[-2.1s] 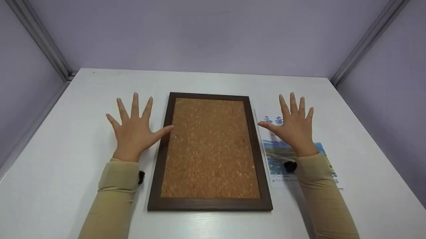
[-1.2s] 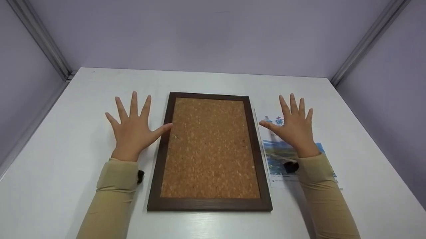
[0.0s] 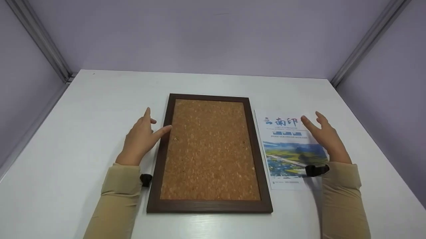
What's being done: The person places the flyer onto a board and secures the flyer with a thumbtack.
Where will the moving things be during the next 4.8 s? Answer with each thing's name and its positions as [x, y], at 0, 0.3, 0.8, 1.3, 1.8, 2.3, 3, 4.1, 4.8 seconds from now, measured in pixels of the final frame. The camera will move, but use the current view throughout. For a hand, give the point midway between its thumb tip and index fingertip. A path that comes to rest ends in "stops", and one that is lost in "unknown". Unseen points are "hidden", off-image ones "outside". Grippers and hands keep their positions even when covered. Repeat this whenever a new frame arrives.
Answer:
colorful landscape flyer: [294, 147] [294, 147] [294, 147] [294, 147] [291, 151] [293, 152] [294, 149] [303, 123] [306, 122]
left hand: [161, 116] [163, 123] [168, 129] [171, 136] [171, 137] [172, 136] [172, 137] [173, 137] [200, 130]
right hand: [310, 114] [315, 119] [315, 127] [312, 136] [312, 142] [309, 142] [318, 134] [334, 117] [334, 117]

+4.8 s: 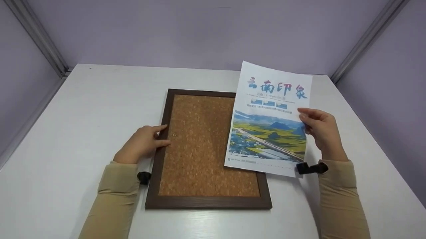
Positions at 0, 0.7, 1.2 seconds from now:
left hand: [170, 132] [198, 120] [209, 105]

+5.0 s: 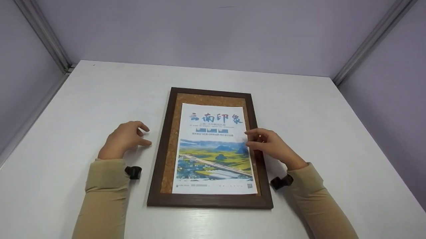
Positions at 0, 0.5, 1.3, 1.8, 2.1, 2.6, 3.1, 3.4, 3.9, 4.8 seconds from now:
small thumbtack: hidden [147, 143] [148, 142] [150, 140] [151, 135] [154, 125] [158, 127] [159, 128] [160, 121] [172, 116]
left hand: [152, 136] [148, 141] [149, 141] [149, 139] [151, 135] [155, 125] [158, 127] [160, 128] [161, 120] [173, 116]

